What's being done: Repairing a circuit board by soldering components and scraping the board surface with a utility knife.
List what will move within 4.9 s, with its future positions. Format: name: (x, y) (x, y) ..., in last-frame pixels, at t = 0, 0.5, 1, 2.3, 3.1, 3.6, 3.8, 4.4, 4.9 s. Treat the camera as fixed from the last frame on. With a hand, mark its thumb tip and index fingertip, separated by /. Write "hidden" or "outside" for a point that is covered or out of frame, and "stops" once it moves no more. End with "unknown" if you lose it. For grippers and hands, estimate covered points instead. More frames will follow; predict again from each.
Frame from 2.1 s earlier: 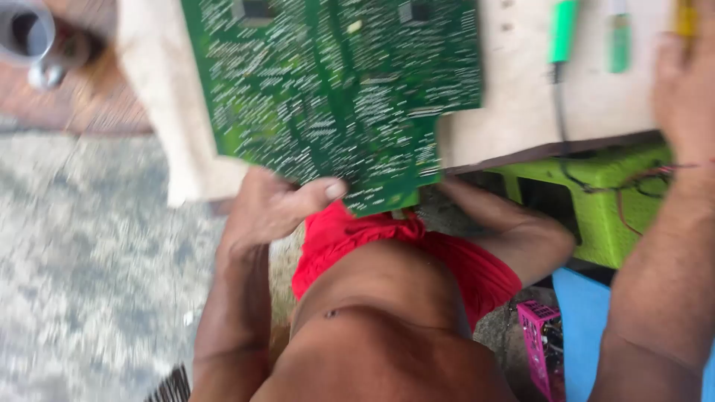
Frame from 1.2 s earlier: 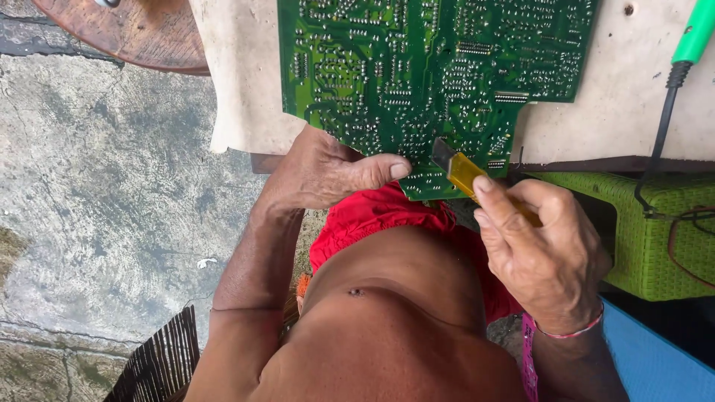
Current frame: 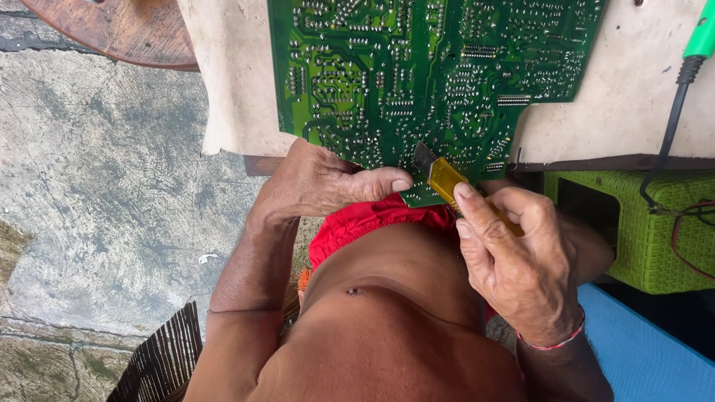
green circuit board: (430, 60) (462, 13) outside outside outside outside outside outside (412, 57)
yellow utility knife: (460, 192) (462, 173) (478, 158) (470, 152) (493, 142) (491, 138) (489, 137) (494, 125) (458, 165)
left hand: (402, 185)/(330, 187) (429, 163)/(374, 150) (418, 152)/(448, 137) (457, 134)/(448, 125) (451, 123)/(357, 148) (450, 120)/(394, 139) (449, 117)/(411, 126) (444, 117)/(403, 122) (396, 161)/(356, 176)
right hand: (463, 218)/(464, 188) (456, 200)/(474, 169) (465, 187)/(491, 161) (457, 179)/(479, 148) (505, 166)/(515, 116) (501, 158)/(513, 109) (501, 158)/(511, 107) (505, 152)/(514, 105) (482, 186)/(467, 146)

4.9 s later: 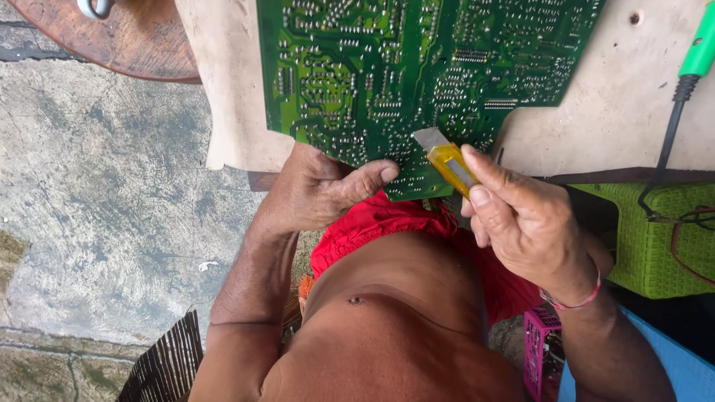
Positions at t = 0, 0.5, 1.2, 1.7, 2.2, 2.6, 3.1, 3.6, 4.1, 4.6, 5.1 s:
green circuit board: (422, 63) (423, 65) (424, 68) outside outside outside outside outside outside outside outside
yellow utility knife: (458, 174) (450, 170) (445, 175) (505, 166) (485, 148) (483, 142) (482, 145) (494, 141) (493, 139) (491, 138) (485, 137)
left hand: (397, 171)/(354, 182) (396, 175)/(314, 199) (398, 173)/(315, 196) (450, 130)/(361, 135) (459, 135)/(368, 150) (469, 141)/(471, 115) (449, 142)/(368, 163) (457, 127)/(365, 153) (458, 129)/(367, 161) (459, 130)/(371, 163) (443, 122)/(365, 147)
right hand: (480, 197)/(469, 156) (475, 194)/(462, 174) (460, 199)/(450, 180) (484, 176)/(496, 163) (469, 175)/(486, 154) (473, 166)/(488, 143) (473, 178)/(491, 147) (472, 153)/(492, 145) (478, 144)/(491, 144) (473, 144)/(492, 145) (483, 180)/(500, 128)

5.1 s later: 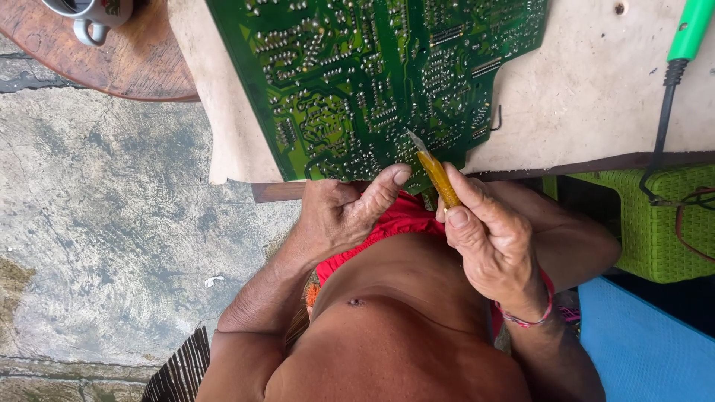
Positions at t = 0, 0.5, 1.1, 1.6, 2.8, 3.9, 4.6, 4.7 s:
green circuit board: (382, 61) (321, 15) (315, 24) (368, 57) stops
yellow utility knife: (440, 181) (519, 58) (539, 102) stops
green soldering iron: (690, 28) (690, 28) outside (599, 225) (472, 226) (472, 222) (478, 230) (474, 228)
left hand: (400, 178)/(349, 218) (370, 162)/(316, 215) (368, 147)/(321, 206) (387, 160)/(349, 220) (386, 162)/(334, 211) (386, 157)/(335, 208) (389, 160)/(330, 210) (385, 159)/(349, 212)
right hand: (459, 219)/(453, 174) (506, 106)/(535, 65) (678, 42)/(633, 6) (592, 283)/(614, 271) (488, 276)/(494, 257) (494, 273)/(498, 249) (502, 283)/(507, 258) (497, 278)/(504, 254)

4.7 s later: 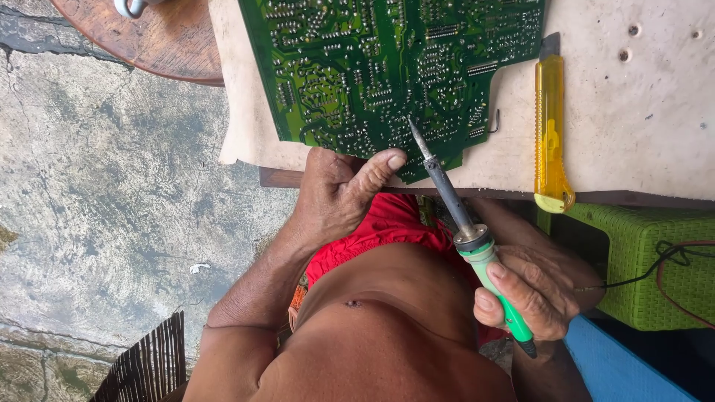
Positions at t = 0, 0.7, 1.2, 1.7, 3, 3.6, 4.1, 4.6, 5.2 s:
green circuit board: (393, 59) (390, 62) (392, 58) (390, 56) (387, 50) (374, 26) (364, 17) (307, 7) (331, 41)
green soldering iron: (471, 237) (481, 223) (493, 213) (530, 210) (568, 205) (605, 207) (479, 108) (402, 50) (408, 141)
left hand: (397, 158)/(354, 205) (395, 159)/(342, 202) (361, 159)/(370, 182) (369, 147)/(395, 180) (379, 146)/(341, 192) (365, 121)/(365, 113) (366, 120)/(361, 140) (325, 80)/(318, 74) (334, 116)/(343, 104)
right hand: (487, 290)/(497, 267) (508, 272)/(512, 243) (531, 262)/(529, 229) (586, 263)/(575, 220) (643, 265)/(621, 213) (695, 286)/(669, 229) (431, 200)/(464, 196) (382, 136)/(401, 138) (388, 192)/(402, 208)

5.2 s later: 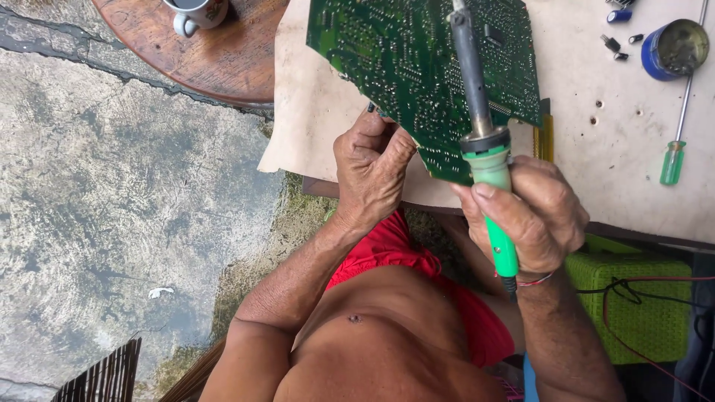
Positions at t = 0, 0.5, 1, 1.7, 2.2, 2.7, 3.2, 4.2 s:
green circuit board: (430, 67) (431, 80) (429, 94) (424, 98) stops
green soldering iron: (485, 143) (516, 200) (535, 264) (524, 256) (519, 256) (521, 254) (526, 254) (525, 260)
left hand: (414, 124)/(418, 117) (410, 145)/(410, 124) (407, 150)/(398, 178) (401, 152)/(393, 177) (401, 152)/(392, 175) (402, 152)/(394, 173) stops
right hand: (457, 185)/(479, 192) (515, 251)/(531, 248) (559, 298)/(582, 283) (553, 292)/(543, 272) (539, 309)/(554, 277) (542, 303)/(558, 271) (553, 308)/(559, 274) (548, 308)/(557, 282)

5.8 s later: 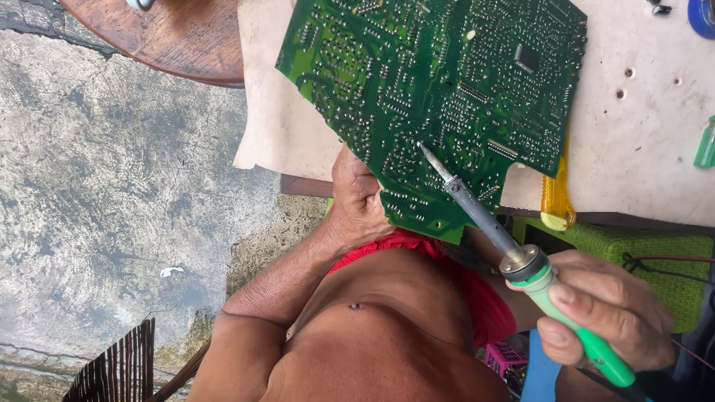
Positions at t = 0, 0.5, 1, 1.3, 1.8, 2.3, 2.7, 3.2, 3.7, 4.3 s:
green soldering iron: (523, 265) (541, 264) (525, 279) (526, 288) (525, 302) (525, 303) (528, 309) (516, 205) (519, 195) (510, 192)
left hand: (396, 146)/(388, 158) (397, 148)/(390, 158) (398, 150)/(391, 158) (398, 152)/(391, 158) (399, 151)/(393, 155) (403, 150)/(398, 152) (410, 150)/(405, 151) (413, 149)/(410, 148) (417, 160)/(412, 154) (431, 171)/(421, 161)
right hand: (543, 318)/(558, 293) (573, 305)/(544, 287) (532, 338)/(552, 315) (535, 351)/(546, 329) (545, 368)/(553, 336) (542, 369)/(542, 341) (544, 369)/(547, 345) (490, 225)/(499, 252) (492, 216)/(497, 239) (486, 218)/(482, 237)

